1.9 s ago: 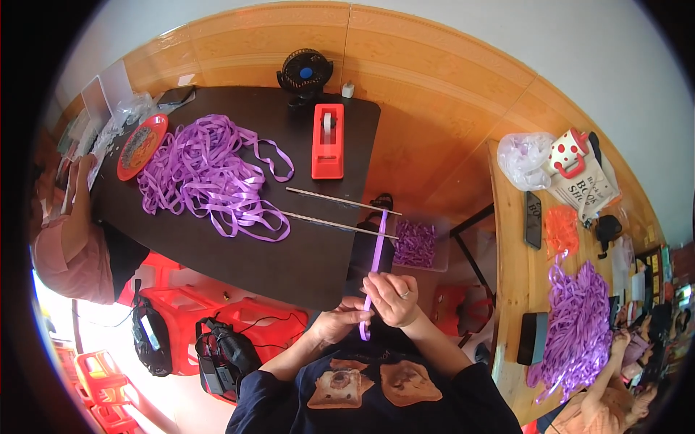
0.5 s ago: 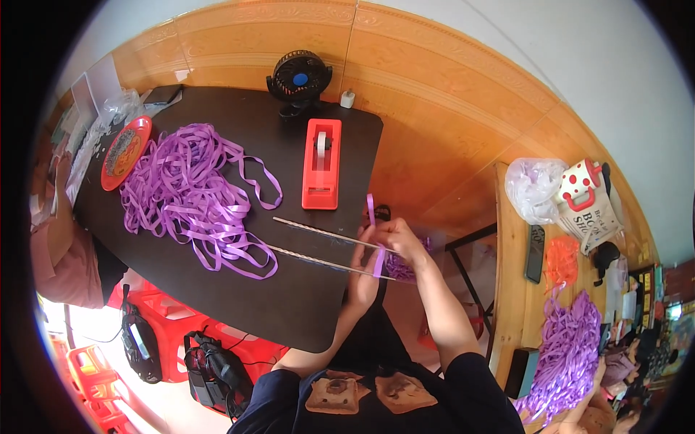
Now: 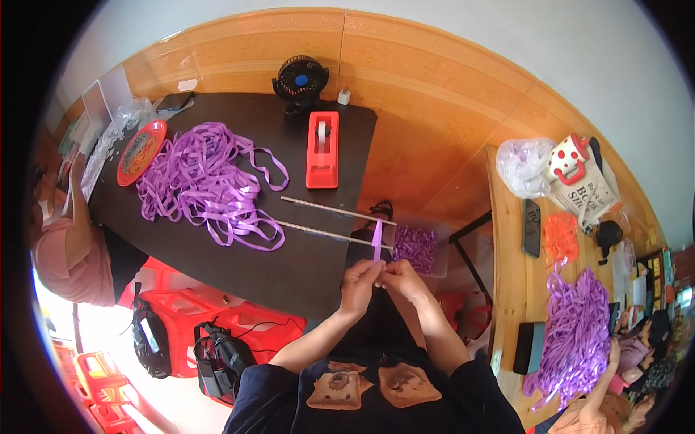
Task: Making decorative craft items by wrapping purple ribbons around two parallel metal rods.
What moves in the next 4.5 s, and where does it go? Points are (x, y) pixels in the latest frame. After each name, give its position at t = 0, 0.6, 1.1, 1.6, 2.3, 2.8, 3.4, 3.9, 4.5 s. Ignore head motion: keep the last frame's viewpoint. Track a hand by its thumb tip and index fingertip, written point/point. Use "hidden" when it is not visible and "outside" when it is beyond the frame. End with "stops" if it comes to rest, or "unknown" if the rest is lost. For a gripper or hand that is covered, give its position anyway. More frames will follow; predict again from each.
purple ribbon: (377, 243) (374, 256) (371, 261) (371, 263) (372, 262) (382, 220) (378, 236) stops
left hand: (379, 265)/(385, 267) (368, 295)/(374, 297) (366, 309)/(369, 312) (363, 313)/(365, 317) (363, 316)/(366, 315) (380, 261)/(380, 247) (380, 231)/(383, 223) (376, 242)/(380, 234) (360, 238)/(373, 248)
right hand: (377, 276)/(375, 281) (368, 280)/(369, 288) (367, 284)/(362, 286) (370, 288)/(372, 287) (363, 296)/(361, 287) (389, 193)/(387, 194) (375, 232)/(369, 233) (374, 257)/(371, 246) (370, 252)/(366, 257)

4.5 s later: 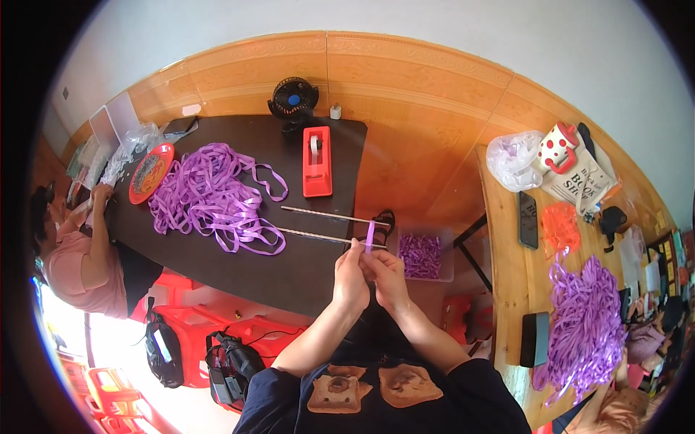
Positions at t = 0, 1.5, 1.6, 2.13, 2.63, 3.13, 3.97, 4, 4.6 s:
purple ribbon: (369, 237) (375, 251) (375, 249) (375, 239) (374, 239) (372, 240) (374, 229) (375, 229) (373, 240)
piece of clear tape: hidden hidden (320, 172) (347, 188) hidden hidden hidden hidden hidden
left hand: (356, 241)/(368, 250) (350, 235)/(383, 242) (349, 235)/(382, 239) (349, 236)/(382, 244) (348, 239)/(380, 246) stops
right hand: (367, 255)/(363, 259) (318, 165)/(320, 173) (319, 179)/(323, 187) (352, 199)/(356, 201) (377, 233)/(382, 238) (377, 236)/(381, 239) (373, 234)/(384, 231) (373, 234)/(384, 231) (387, 237)/(383, 240)

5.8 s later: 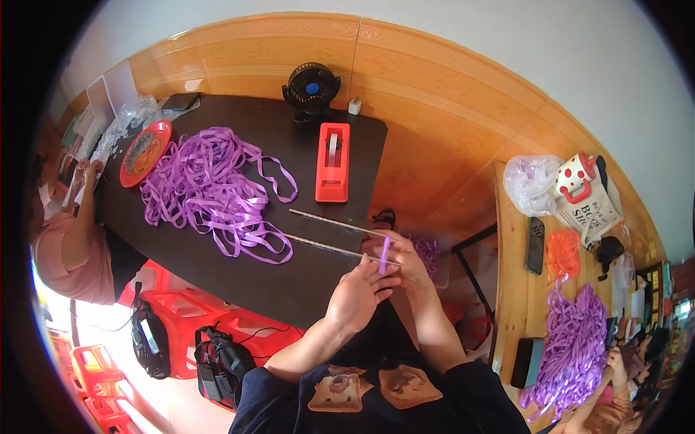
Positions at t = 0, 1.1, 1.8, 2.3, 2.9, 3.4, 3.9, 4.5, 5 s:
purple ribbon: hidden hidden hidden hidden hidden hidden hidden (259, 242) (312, 281)
left hand: (361, 258)/(390, 263) (360, 257)/(388, 261) (359, 257)/(385, 263) (359, 256)/(385, 264) (358, 258)/(386, 263) (360, 257)/(389, 264) (363, 258)/(387, 260) (285, 271)/(278, 253) (360, 327)/(361, 321)
right hand: (378, 249)/(370, 236) (395, 240)/(380, 222) (396, 244)/(401, 249) (385, 247)/(390, 249) (388, 247)/(384, 249) (380, 245)/(369, 240) (392, 237)/(380, 222) (454, 243)/(461, 232) (371, 314)/(362, 308)

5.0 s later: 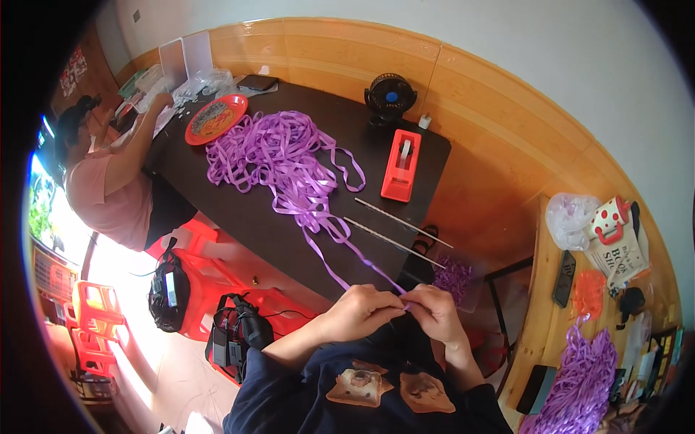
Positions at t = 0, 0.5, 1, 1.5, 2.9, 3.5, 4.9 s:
purple ribbon: (364, 264) (431, 300) (458, 323) (449, 330) (437, 327) (434, 321) (423, 271)
left hand: (399, 314)/(401, 309) (312, 223)/(309, 213) (442, 303)/(446, 323) (438, 306)/(449, 321) (434, 338)/(426, 335) (432, 324)/(432, 328) (417, 297)/(424, 297)
right hand: (409, 308)/(403, 299) (482, 311)/(482, 311) (463, 329)/(467, 329) (459, 340)/(460, 340) (443, 334)/(444, 331) (454, 311)/(456, 308) (417, 281)/(417, 279)

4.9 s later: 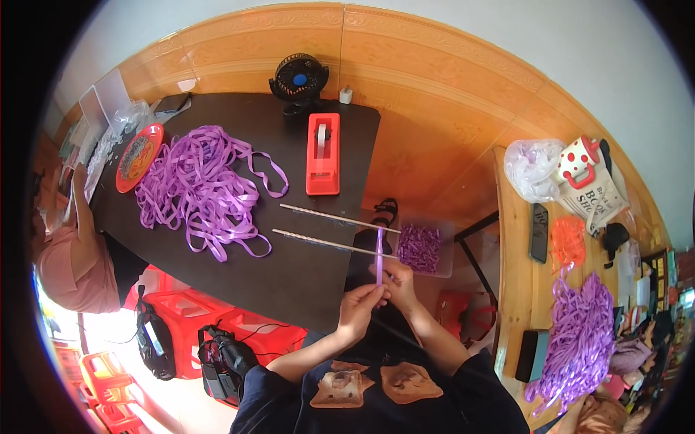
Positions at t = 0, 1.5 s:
purple ribbon: (379, 260) (363, 288)
left hand: (379, 290)/(387, 287) (351, 329)/(357, 326)
right hand: (375, 272)/(375, 269) (351, 347)/(353, 353)

